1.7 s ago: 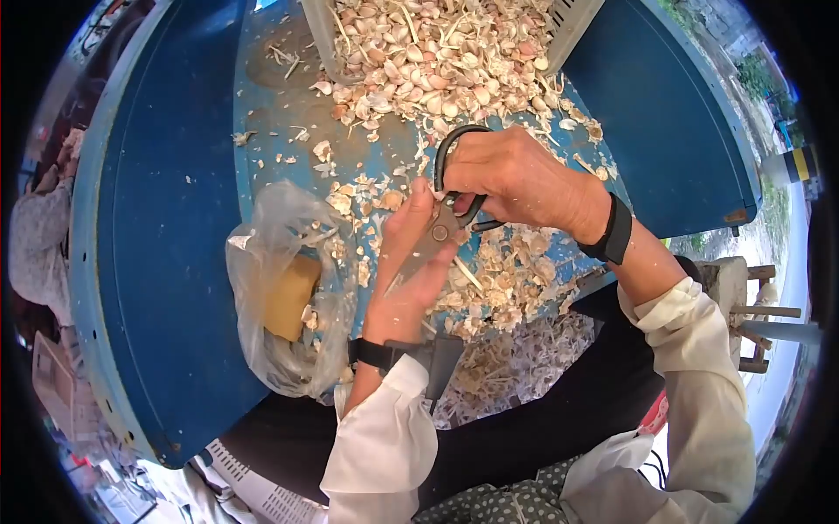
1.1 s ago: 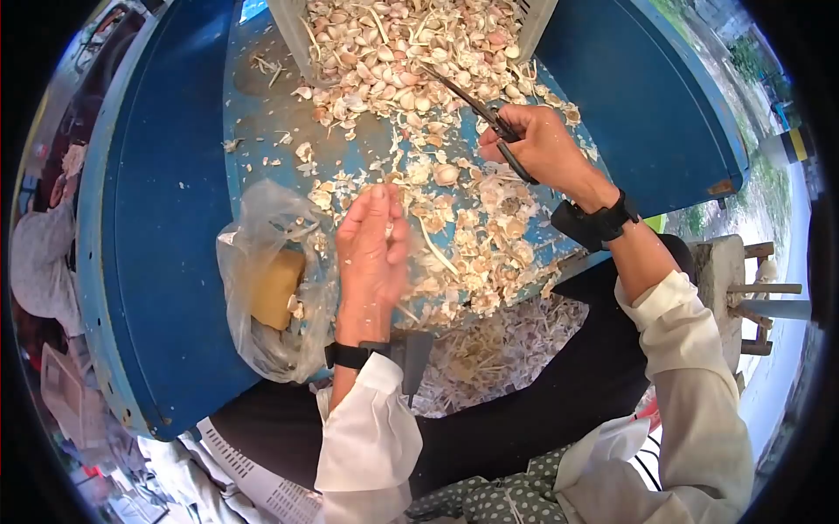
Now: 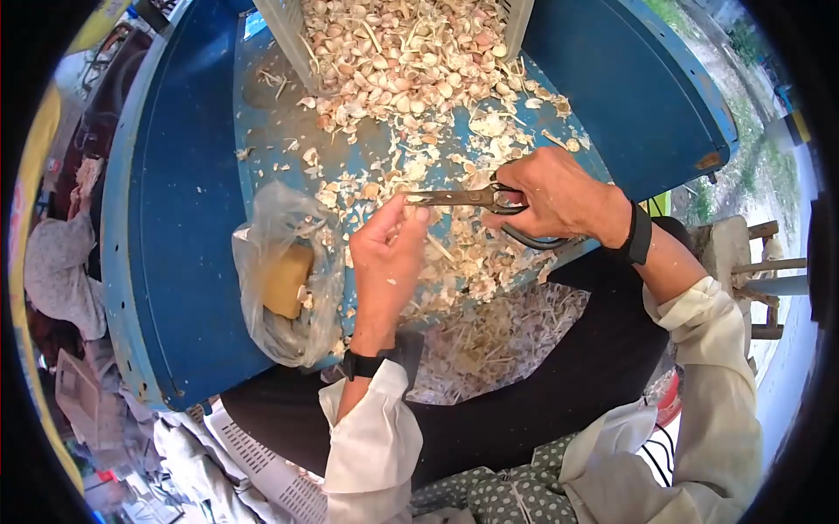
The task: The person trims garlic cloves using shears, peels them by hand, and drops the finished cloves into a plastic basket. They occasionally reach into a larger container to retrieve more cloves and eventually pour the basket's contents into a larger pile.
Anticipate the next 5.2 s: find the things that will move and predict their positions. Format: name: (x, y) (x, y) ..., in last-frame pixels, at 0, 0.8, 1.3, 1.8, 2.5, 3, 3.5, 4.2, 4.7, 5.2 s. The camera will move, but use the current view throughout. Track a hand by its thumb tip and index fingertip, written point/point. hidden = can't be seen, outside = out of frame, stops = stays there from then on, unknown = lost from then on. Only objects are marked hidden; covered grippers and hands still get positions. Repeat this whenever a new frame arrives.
black-handled metal shears: (486, 198) (489, 177) (473, 113) (401, 81) (545, 181) (520, 240) (487, 232) (514, 335) (478, 217) (421, 99)
grey cloth: hidden hidden (200, 484) (200, 484) (200, 484) (213, 510) (224, 514) (222, 487) (222, 487) hidden
handful of garlic cloves: (408, 204) (459, 232) (437, 258) (267, 469) hidden hidden hidden hidden hidden hidden
handful of garlic cloves: hidden hidden hidden hidden hidden hidden hidden (456, 330) (413, 213) hidden
left hand: (421, 214)/(411, 198) (476, 235)/(464, 213) (413, 235)/(420, 221) (256, 469)/(261, 459) (265, 516)/outside outside (283, 522)/(276, 521) (456, 324)/(464, 323) (428, 211)/(418, 196) (397, 194)/(400, 184)
right hand: (497, 224)/(527, 198) (482, 213)/(500, 209) (468, 142)/(476, 134) (406, 89)/(407, 73) (514, 196)/(529, 198) (485, 258)/(502, 253) (466, 274)/(484, 263) (479, 340)/(485, 327) (480, 253)/(514, 227) (432, 117)/(445, 109)

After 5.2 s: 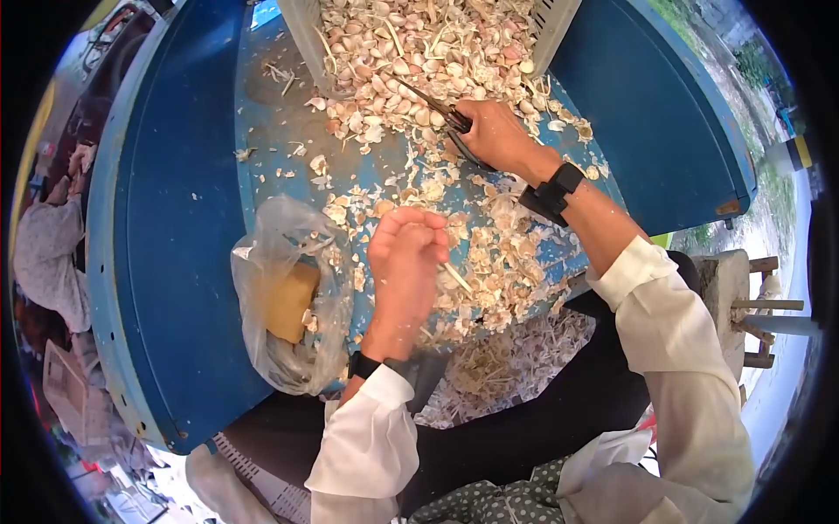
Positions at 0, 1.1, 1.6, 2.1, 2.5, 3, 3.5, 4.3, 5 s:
black-handled metal shears: (446, 113) (460, 194) (419, 106) (413, 139) (455, 206) (453, 130) (412, 112) (425, 120) (444, 136)
handful of garlic cloves: hidden (395, 201) (375, 223) (414, 201) (397, 212) (400, 206) (400, 208) (398, 209) (402, 215)
left hand: (421, 222)/(425, 210) (399, 201)/(404, 183) (363, 198)/(375, 195) (408, 196)/(412, 184) (381, 204)/(392, 197) (385, 209)/(395, 198) (379, 180)/(403, 172) (376, 191)/(397, 168) (422, 196)/(416, 182)
right hand: (456, 134)/(471, 126) (469, 218)/(499, 193) (431, 134)/(446, 127) (403, 180)/(423, 182) (458, 245)/(494, 213) (446, 164)/(471, 155) (419, 143)/(427, 137) (407, 163)/(418, 163) (429, 185)/(438, 174)

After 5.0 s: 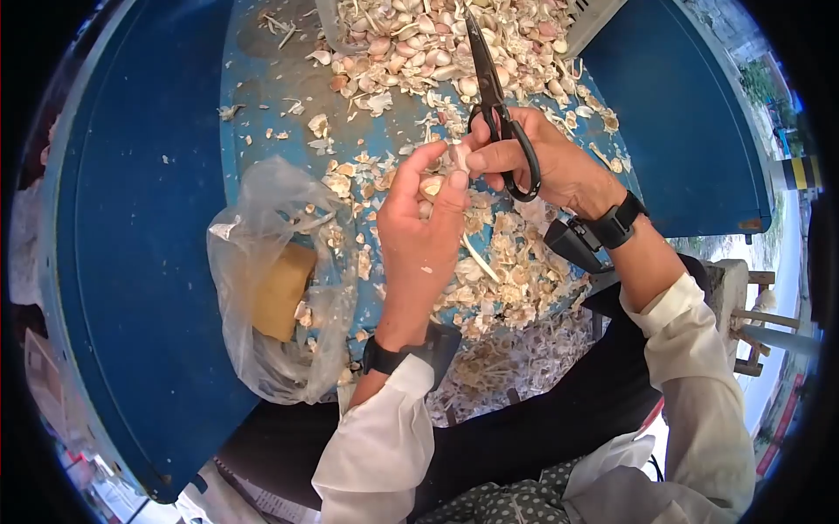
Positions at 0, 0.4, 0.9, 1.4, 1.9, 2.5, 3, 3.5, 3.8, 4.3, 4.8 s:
black-handled metal shears: (493, 102) (507, 164) (542, 193) (532, 197) (538, 213) (479, 58) (505, 160) (516, 91) (500, 149) (505, 86) (507, 171)
handful of garlic cloves: (431, 191) (435, 196) (443, 207) (443, 215) (459, 224) (457, 226) (471, 219) (461, 213) (464, 221) (493, 217) (481, 224)
left hand: (462, 171)/(450, 153) (464, 186)/(458, 174) (475, 205)/(466, 187) (472, 221)/(468, 206) (497, 228)/(495, 213) (446, 176)/(461, 202) (474, 171)/(481, 163) (475, 176)/(474, 163) (485, 185)/(477, 173) (475, 196)/(488, 181) (471, 188)/(484, 174)
right hand: (472, 158)/(478, 146) (508, 217)/(547, 183) (542, 237)/(579, 206) (545, 225)/(575, 187) (538, 248)/(573, 221) (492, 74)/(503, 66) (492, 190)/(494, 169) (499, 128)/(509, 123) (499, 193)/(512, 179) (505, 106)/(520, 101) (497, 202)/(500, 191)

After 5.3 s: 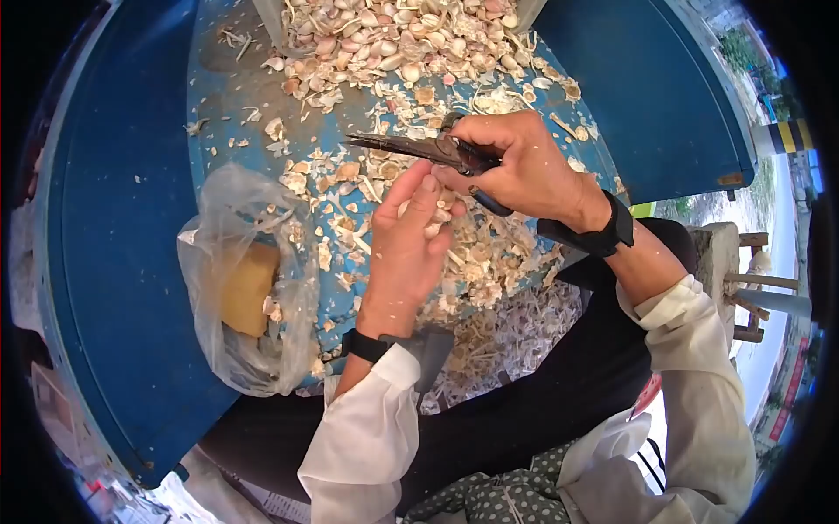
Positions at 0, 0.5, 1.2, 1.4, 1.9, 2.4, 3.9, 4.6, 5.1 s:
black-handled metal shears: (443, 151) (493, 159) (565, 160) (581, 169) (446, 43) (443, 72) (543, 32) (493, 54) (370, 225)
handful of garlic cloves: (437, 214) (417, 206) (299, 429) outside hidden hidden hidden hidden hidden
handful of garlic cloves: hidden hidden hidden hidden hidden (410, 109) (380, 230) (375, 271) (371, 278)
left hand: (429, 178)/(438, 166) (414, 178)/(420, 157) (296, 449)/(329, 367) outside/(211, 522) (233, 493)/(215, 479) (341, 200)/(372, 189) (392, 235)/(386, 214) (369, 233)/(389, 236) (382, 239)/(390, 217)
right hand: (441, 185)/(459, 163) (504, 193)/(535, 159) (543, 187)/(570, 204) (554, 190)/(574, 207) (440, 80)/(459, 76) (406, 122)/(425, 115) (537, 51)/(553, 57) (502, 69)/(514, 67) (411, 246)/(412, 227)

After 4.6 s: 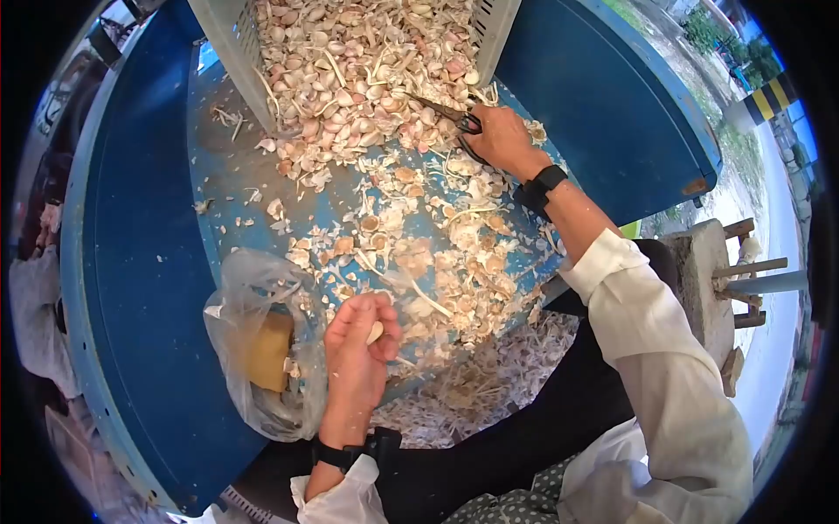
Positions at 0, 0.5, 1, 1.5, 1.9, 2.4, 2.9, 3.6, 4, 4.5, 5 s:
black-handled metal shears: (458, 117) (365, 295) (416, 293) (444, 265) (437, 108) (378, 257) (394, 253) (372, 270) (557, 246) hidden (768, 428)
handful of garlic cloves: (374, 331) (371, 337) (367, 343) (366, 346) (376, 342) (381, 339) (385, 336) (384, 335) (387, 356) (368, 367) (361, 386)
garlic root piece with husk: hidden hidden hidden hidden hidden (390, 302) (387, 299) (379, 304) (508, 288) hidden hidden
left hand: (365, 301)/(382, 302) (377, 304)/(382, 284) (345, 305)/(362, 291) (345, 305)/(369, 297) (351, 304)/(369, 327) (383, 303)/(386, 276) (374, 306)/(397, 309) (353, 296)/(386, 299) (371, 314)/(395, 304) (362, 331)/(385, 316) (354, 350)/(370, 343)
right hand: (467, 130)/(478, 126) (399, 309)/(398, 294) (428, 330)/(454, 284) (433, 301)/(471, 275) (443, 124)/(455, 117) (372, 290)/(399, 299) (395, 304)/(395, 288) (382, 297)/(395, 288) (517, 305)/(520, 271) unknown

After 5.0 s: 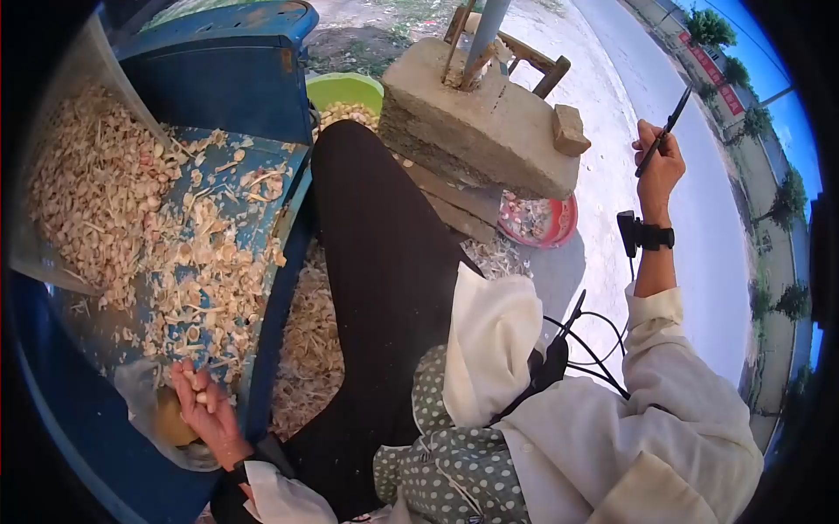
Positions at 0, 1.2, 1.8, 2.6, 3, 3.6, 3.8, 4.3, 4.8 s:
black-handled metal shears: (663, 132) (151, 283) (159, 322) (180, 314) (189, 302) (192, 305) (199, 301) (170, 142) (169, 143)
handful of garlic cloves: (201, 394) (194, 351) (184, 368) (183, 366) (182, 365) (184, 369) (185, 362) (184, 361) (199, 370)
left hand: (178, 374)/(181, 364) (169, 330)/(184, 322) (164, 350)/(171, 333) (168, 361)/(173, 349) (166, 359)/(171, 340) (167, 359)/(174, 346) (170, 351)/(177, 340) (172, 344)/(176, 335) (170, 354)/(187, 365)
right hand: (642, 124)/(641, 130) (170, 282)/(160, 271) (171, 344)/(168, 329) (194, 318)/(171, 292) (198, 301)/(187, 277) (200, 304)/(188, 280) (206, 306)/(202, 276) (181, 149)/(188, 141) (177, 150)/(179, 144)

